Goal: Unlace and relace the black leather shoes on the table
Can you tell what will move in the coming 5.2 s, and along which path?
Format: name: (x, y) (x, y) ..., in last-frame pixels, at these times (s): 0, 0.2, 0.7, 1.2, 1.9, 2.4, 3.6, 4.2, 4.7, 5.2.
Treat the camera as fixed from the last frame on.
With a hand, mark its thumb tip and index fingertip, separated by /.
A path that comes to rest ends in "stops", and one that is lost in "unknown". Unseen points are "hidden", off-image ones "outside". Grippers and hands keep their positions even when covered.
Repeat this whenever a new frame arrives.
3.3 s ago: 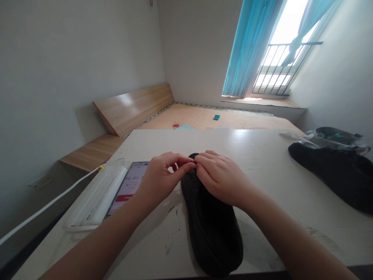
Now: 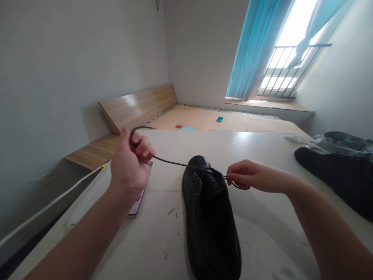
black leather shoe: (212, 217) (212, 217) (212, 217) (212, 217) (213, 217) (213, 217) (212, 219) (214, 220) (215, 223) (216, 223)
black shoelace: (189, 166) (189, 167) (200, 171) (202, 171) (202, 170) (213, 172) (201, 173) (218, 178) (255, 187) (250, 206)
left hand: (128, 126)/(135, 143) (133, 132)/(135, 133) (180, 155)/(185, 164) (181, 169)/(178, 179) (188, 171)/(187, 174) (186, 176)/(186, 182) (191, 174)/(196, 176) (199, 178)/(197, 183) (200, 181)/(205, 176) (200, 180)/(211, 172)
right hand: (225, 176)/(231, 188) (222, 180)/(230, 190) (219, 178)/(226, 189) (220, 171)/(216, 174) (222, 178)/(217, 182) (230, 153)/(228, 156) (202, 172)/(201, 180) unknown

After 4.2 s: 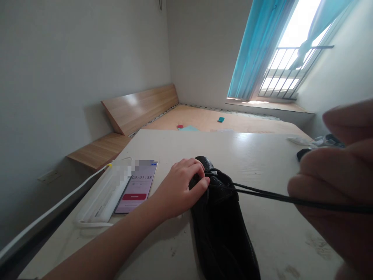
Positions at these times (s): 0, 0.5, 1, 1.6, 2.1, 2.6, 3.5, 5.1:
black shoelace: (228, 177) (270, 187) (273, 204) (203, 164) (204, 166) (205, 165) (199, 167) hidden
left hand: (206, 178)/(204, 182) (207, 181)/(211, 175) (207, 180)/(218, 172) (198, 163)/(201, 155) (197, 159)/(197, 163) (199, 161)/(195, 163) (195, 158)/(192, 163) (217, 204)/(217, 171)

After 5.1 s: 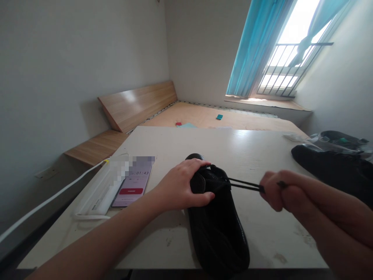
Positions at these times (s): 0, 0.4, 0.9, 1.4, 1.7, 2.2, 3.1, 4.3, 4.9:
black leather shoe: (217, 213) (209, 214) (215, 213) stops
black shoelace: hidden (212, 196) (211, 148) (208, 150) (214, 150) (197, 166) (201, 168) (207, 168) (207, 169)
left hand: (210, 197)/(212, 166) (210, 190)/(212, 167) (210, 185)/(203, 174) (204, 181)/(207, 180) (191, 151)/(194, 157) (145, 125)/(148, 139) (191, 166)/(180, 177) (199, 181)/(202, 177) (197, 182)/(195, 183)

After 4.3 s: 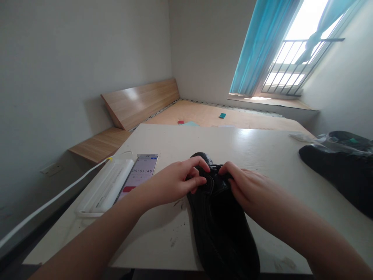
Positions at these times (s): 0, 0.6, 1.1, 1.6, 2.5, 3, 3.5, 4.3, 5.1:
black shoelace: (214, 168) (213, 169) (214, 168) (214, 168) (215, 166) (218, 166) (228, 172) (215, 168) (220, 170)
left hand: (205, 181)/(208, 177) (203, 181)/(201, 182) (196, 184)/(198, 188) (200, 179)/(200, 186) (205, 177)/(203, 184) (213, 182)/(218, 189) (217, 180)/(217, 185) (216, 176)/(215, 176) (212, 176)/(214, 180)
right hand: (233, 184)/(222, 184) (230, 182)/(225, 184) (233, 179)/(229, 183) (235, 178)/(231, 183) (236, 175)/(229, 179) (234, 178)/(227, 181) (248, 174)/(245, 180) (220, 177)/(214, 177) (227, 166)/(233, 173)

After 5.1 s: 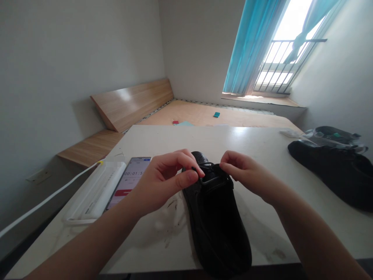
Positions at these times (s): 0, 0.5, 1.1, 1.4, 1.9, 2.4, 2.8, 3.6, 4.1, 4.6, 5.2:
black shoelace: (209, 169) (208, 170) (218, 186) (211, 196) (227, 155) (216, 146) (211, 150) (209, 169) (212, 169) (214, 168) (206, 165)
left hand: (199, 175)/(202, 179) (196, 175)/(200, 175) (217, 208)/(213, 160) (213, 200)/(212, 164) (213, 198)/(206, 167) (213, 198)/(221, 170) (216, 199)/(218, 175) (187, 157)/(187, 170) (198, 181)/(192, 191) (196, 163)/(193, 177) (207, 182)/(210, 176)
right hand: (217, 164)/(224, 171) (225, 172)/(210, 171) (255, 162)/(247, 188) (246, 184)/(258, 226) (258, 96)/(242, 105) (229, 83)/(220, 98) (218, 95)/(215, 105) (234, 172)/(232, 176) (230, 179)/(228, 184) (240, 165)/(239, 170) (219, 125)/(206, 131)

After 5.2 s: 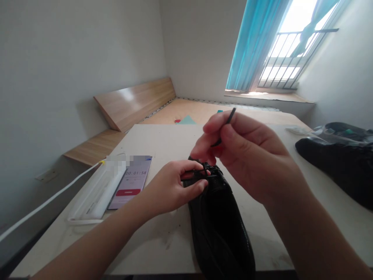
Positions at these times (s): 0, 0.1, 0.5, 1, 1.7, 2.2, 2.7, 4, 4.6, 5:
black shoelace: (207, 166) (205, 162) (213, 176) (211, 166) (213, 161) (214, 161) (216, 168) (217, 164) (215, 164) (214, 164)
left hand: (209, 183)/(211, 177) (209, 181)/(211, 177) (213, 159)/(207, 175) (222, 157)/(203, 171) (212, 163)/(196, 171) (196, 168)/(198, 174) (203, 179)/(190, 187) (217, 165)/(215, 167) (215, 162)/(209, 156) (216, 162)/(221, 164)
right hand: (220, 123)/(206, 130) (223, 121)/(209, 128) (231, 188)/(220, 197) (226, 181)/(219, 186) (211, 165)/(206, 168) (234, 131)/(236, 143) (221, 156)/(223, 167) (219, 170)/(217, 171) (218, 168)/(215, 167) (215, 169)/(216, 171)

